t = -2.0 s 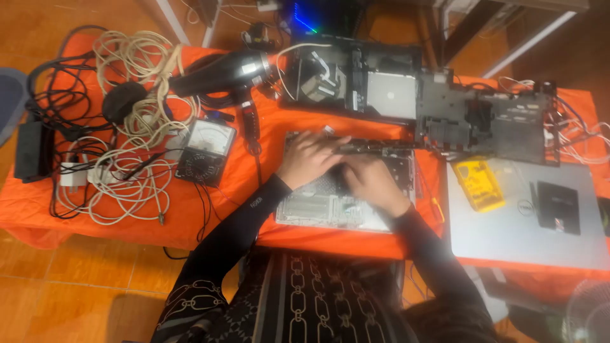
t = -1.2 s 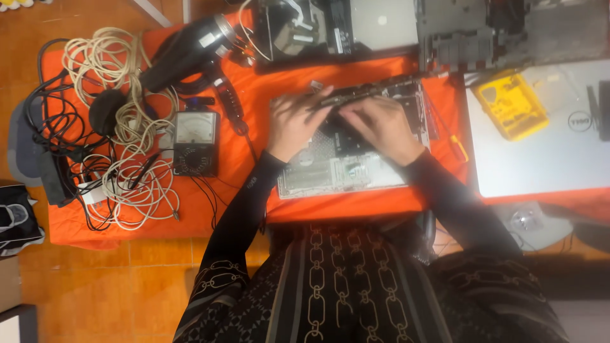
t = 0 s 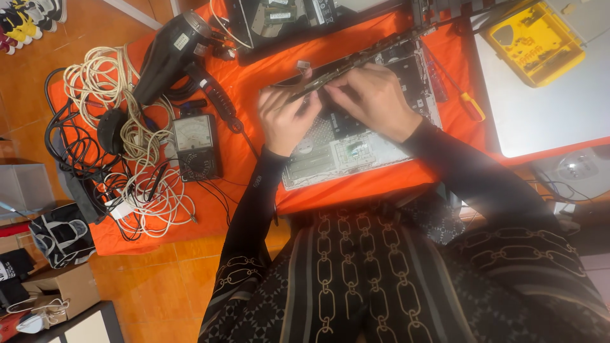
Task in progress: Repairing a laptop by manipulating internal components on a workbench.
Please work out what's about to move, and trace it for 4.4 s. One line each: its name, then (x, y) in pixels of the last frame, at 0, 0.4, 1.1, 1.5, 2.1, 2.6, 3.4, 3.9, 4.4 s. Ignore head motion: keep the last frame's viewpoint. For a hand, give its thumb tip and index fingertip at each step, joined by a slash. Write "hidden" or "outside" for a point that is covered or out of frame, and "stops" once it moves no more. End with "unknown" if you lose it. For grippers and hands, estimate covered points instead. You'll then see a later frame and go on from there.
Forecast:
left hand: (312, 89)/(311, 76) (313, 92)/(314, 72) (304, 97)/(310, 82) (304, 97)/(309, 87) (308, 97)/(312, 84) (310, 97)/(313, 86) (310, 96)/(313, 90) (312, 95)/(315, 85) (310, 96)/(313, 93)
right hand: (330, 91)/(340, 87) (332, 90)/(341, 88) (325, 107)/(328, 103) (324, 108)/(326, 104) (327, 109)/(324, 100) (338, 114)/(322, 92) (332, 97)/(345, 98) (327, 92)/(343, 97) (329, 90)/(340, 92)

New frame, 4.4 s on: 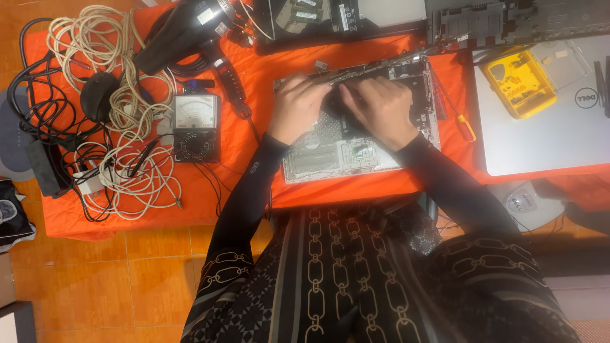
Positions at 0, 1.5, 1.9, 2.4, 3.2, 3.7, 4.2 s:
blue laptop motherboard with cooling fan: (366, 69) (370, 72) (372, 72) (374, 73) (373, 74) (374, 75) (380, 79)
left hand: (323, 90)/(327, 87) (325, 91)/(338, 75) (326, 91)/(338, 77) (327, 93)/(338, 75) (333, 93)/(338, 78) (334, 94)/(336, 80) (336, 102)/(341, 81)
right hand: (344, 85)/(355, 89) (344, 92)/(350, 92) (343, 95)/(348, 93) (343, 96)/(346, 94) (342, 95)/(348, 96) (348, 107)/(357, 99) (360, 115)/(360, 106)

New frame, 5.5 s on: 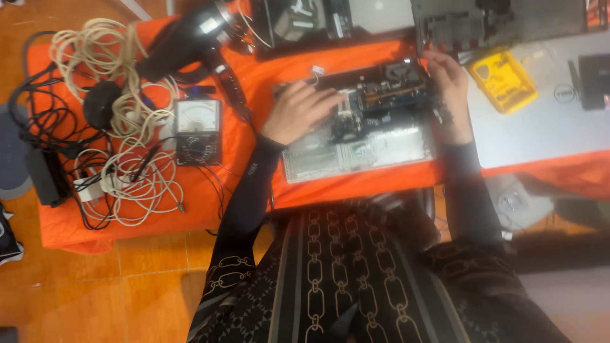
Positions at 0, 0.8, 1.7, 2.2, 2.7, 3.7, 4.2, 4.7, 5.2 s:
blue laptop motherboard with cooling fan: (381, 102) (383, 110) (380, 112) (380, 112) (378, 112) (382, 112) (383, 112) (378, 115) (374, 119)
left hand: (331, 109)/(343, 93) (336, 118)/(347, 102) (337, 122)/(340, 104) (336, 126)/(339, 102) (337, 127)/(342, 96) (378, 107)/(379, 73) (374, 114)/(376, 83) (328, 127)/(326, 86) (330, 123)/(330, 99)
right hand: (433, 65)/(425, 55) (432, 75)/(421, 58) (421, 79)/(415, 64) (416, 82)/(416, 69) (415, 78)/(422, 65) (421, 79)/(423, 65) (420, 81)/(420, 66) (415, 77)/(410, 62) (406, 80)/(399, 68)

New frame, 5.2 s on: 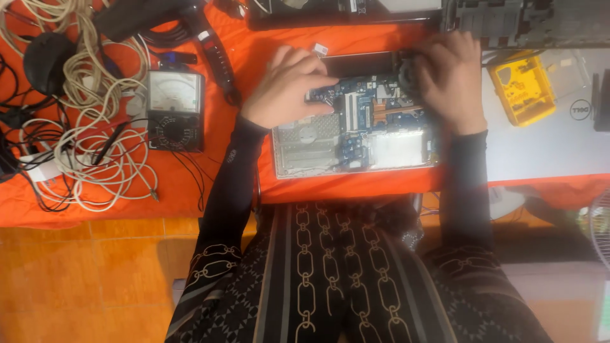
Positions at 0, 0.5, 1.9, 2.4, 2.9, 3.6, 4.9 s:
left hand: (330, 112)/(332, 83) (335, 128)/(339, 76) (349, 128)/(353, 83) (343, 131)/(344, 68) (345, 120)/(341, 70) (345, 107)/(340, 78) (339, 123)/(345, 72)
right hand: (419, 70)/(413, 55) (411, 66)/(412, 58) (421, 59)/(415, 54) (428, 72)/(429, 56) (366, 139)/(365, 79) (368, 133)/(363, 74) (395, 119)/(410, 69)

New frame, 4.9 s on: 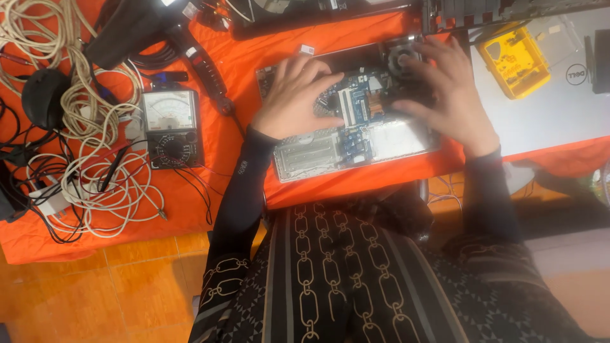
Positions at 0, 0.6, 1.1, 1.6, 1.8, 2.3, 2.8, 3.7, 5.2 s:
blue laptop motherboard with cooling fan: (376, 102) (367, 104) (367, 101) (368, 106) (372, 114) (370, 116) (368, 115) (368, 115) (369, 110)
left hand: (338, 126)/(338, 75) (346, 131)/(331, 71) (348, 129)/(339, 76) (353, 132)/(338, 80) (355, 137)/(340, 87) (353, 141)/(340, 90) (350, 141)/(344, 83) (315, 110)/(310, 79) (306, 112)/(302, 100)
right hand: (393, 116)/(402, 65) (400, 119)/(422, 86) (410, 108)/(425, 81) (416, 100)/(427, 84) (406, 75)/(403, 65) (394, 83)/(380, 78) (396, 90)/(378, 82) (389, 95)/(377, 83) (395, 89)/(382, 76)

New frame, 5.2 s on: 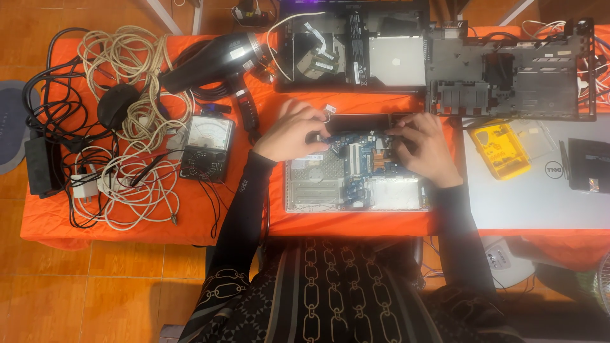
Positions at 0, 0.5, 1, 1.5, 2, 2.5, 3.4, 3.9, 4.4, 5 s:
left hand: (324, 149)/(322, 140) (323, 150)/(318, 139) (307, 130)/(306, 126) (315, 146)/(316, 132) (327, 152)/(319, 141) (332, 154)/(327, 143) (331, 155)/(328, 142) (332, 155)/(328, 143) (332, 154)/(329, 141) (343, 168)/(349, 138)

